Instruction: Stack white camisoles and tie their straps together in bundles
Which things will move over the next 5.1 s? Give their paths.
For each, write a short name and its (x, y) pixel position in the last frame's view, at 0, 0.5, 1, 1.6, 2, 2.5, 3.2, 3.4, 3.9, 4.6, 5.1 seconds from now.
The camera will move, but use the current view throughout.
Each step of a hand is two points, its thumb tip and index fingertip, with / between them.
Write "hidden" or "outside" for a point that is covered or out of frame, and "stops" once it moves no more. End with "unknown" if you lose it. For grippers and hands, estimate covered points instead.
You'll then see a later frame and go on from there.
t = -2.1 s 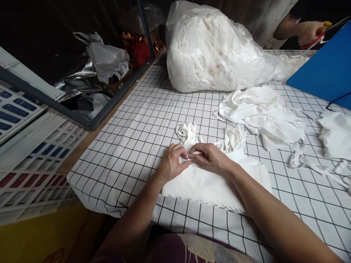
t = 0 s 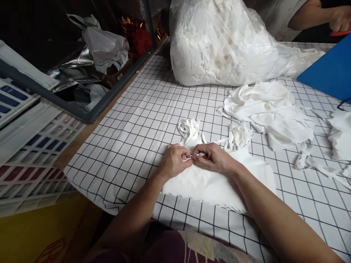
white camisole with scalloped hem: (214, 183) (214, 183) (216, 183) (216, 179) (217, 179) (212, 179) (215, 174) (215, 174) (215, 174) (214, 179) (229, 180)
left hand: (189, 160)/(188, 161) (193, 160)/(189, 161) (192, 160)/(186, 163) (194, 160)/(188, 161) (194, 162)/(189, 161) (198, 159)/(198, 148) (203, 172)/(212, 153) (203, 170)/(214, 154) (184, 163)/(185, 146) (262, 181)/(267, 165) (264, 182)/(265, 163)
right hand: (198, 159)/(197, 161) (199, 159)/(200, 162) (193, 160)/(195, 161) (195, 155)/(198, 159) (191, 127)/(186, 130) (185, 123)/(190, 120) (234, 196)/(236, 169) (245, 202)/(249, 175) (249, 209)/(257, 183) (255, 138)/(260, 143) (311, 129)/(296, 131)

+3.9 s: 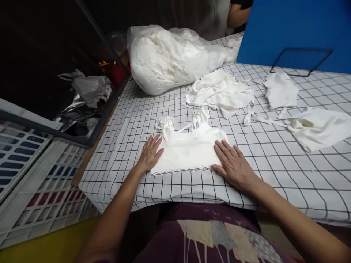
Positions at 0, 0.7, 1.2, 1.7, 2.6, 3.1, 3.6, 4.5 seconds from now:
white camisole with scalloped hem: (188, 150) (189, 156) (181, 146) (184, 150) (173, 137) (186, 148) (185, 143) (185, 149)
left hand: (161, 150)/(160, 138) (214, 143)/(217, 131) (215, 143)/(217, 130) (213, 141)/(216, 125) (213, 143)/(216, 123) (201, 127)/(202, 110) (205, 131)/(208, 124) (205, 130)/(204, 116)
right hand: (212, 165)/(211, 145) (203, 115)/(209, 118) (208, 98)/(205, 102) (214, 143)/(216, 146) (237, 141)/(229, 147) (204, 95)/(202, 99) (202, 74)/(201, 78) (207, 152)/(206, 153)

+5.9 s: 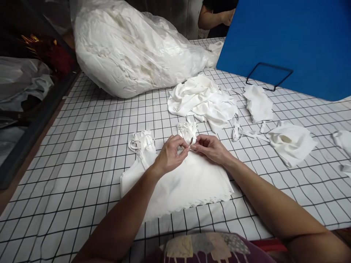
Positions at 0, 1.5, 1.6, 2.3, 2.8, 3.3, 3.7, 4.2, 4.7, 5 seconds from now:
white camisole with scalloped hem: (178, 183) (178, 187) (178, 187) (178, 188) (180, 185) (175, 190) stops
white camisole with scalloped hem: (291, 143) (291, 143) (291, 143) (291, 143) (291, 143) (291, 143) (291, 143) (281, 149) (266, 153) (246, 159)
left hand: (188, 148)/(189, 152) (189, 163)/(186, 166) (189, 163)/(185, 166) (189, 164)/(185, 166) (190, 165)/(184, 161) (158, 191)/(162, 171) (153, 190)/(159, 172) (244, 214)/(237, 180) (240, 179)/(240, 180) (212, 161)/(219, 163)
right hand: (193, 147)/(196, 147) (192, 161)/(197, 161) (190, 161)/(196, 162) (189, 131)/(186, 123) (180, 118)/(182, 117) (201, 175)/(198, 154) (229, 149)/(227, 139) outside/(227, 255) (297, 199)/(276, 182) (298, 174)/(288, 158)

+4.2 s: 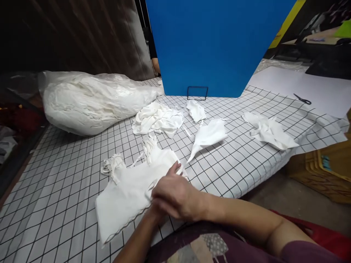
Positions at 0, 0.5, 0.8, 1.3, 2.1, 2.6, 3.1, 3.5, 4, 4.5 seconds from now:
white camisole with scalloped hem: (210, 135) (208, 141) (204, 151) (206, 149) (178, 152) (155, 140) (137, 137) (160, 177) stops
left hand: (186, 184)/(180, 164) (180, 162)/(186, 164) (155, 155)/(164, 157) (208, 156)/(202, 153) (176, 134)/(172, 136) (87, 160)/(83, 160) (65, 179)/(72, 175) (106, 202)/(107, 198) (138, 192)/(135, 186) (121, 196)/(120, 193)
right hand: (155, 197)/(154, 199) (192, 157)/(184, 153) (222, 147)/(214, 139) (221, 138)/(220, 139) (204, 134)/(208, 135) (179, 116)/(187, 114) (155, 111)/(161, 111) (182, 163)/(184, 161) (164, 173)/(170, 165) (168, 166)/(171, 164)

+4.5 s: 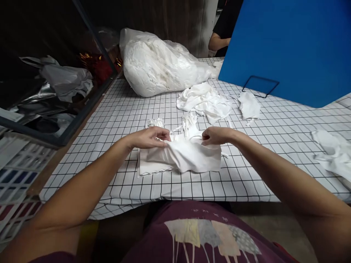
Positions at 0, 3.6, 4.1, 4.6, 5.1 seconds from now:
white camisole with scalloped hem: (185, 155) (149, 36) (172, 138) (175, 150) (179, 149)
left hand: (169, 146)/(167, 145) outside/(80, 22) (138, 150)/(146, 147) (143, 160)/(142, 161) (148, 155)/(146, 158)
right hand: (205, 144)/(208, 144) (213, 7)/outside (213, 141)/(212, 141) (216, 151)/(219, 149) unknown

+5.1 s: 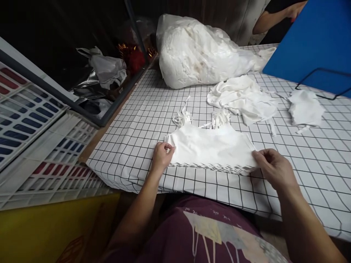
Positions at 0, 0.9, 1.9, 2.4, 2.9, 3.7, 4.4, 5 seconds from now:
white camisole with scalloped hem: (210, 147) (211, 147) (207, 148) (206, 146) (206, 146) (200, 145) (197, 145) (202, 144)
left hand: (174, 147)/(171, 149) (172, 140)/(168, 143) (167, 141)/(167, 143) (182, 142)/(179, 134) (197, 138)/(194, 127) (198, 137)/(196, 128) (190, 132)/(197, 126) (196, 122)/(193, 120)

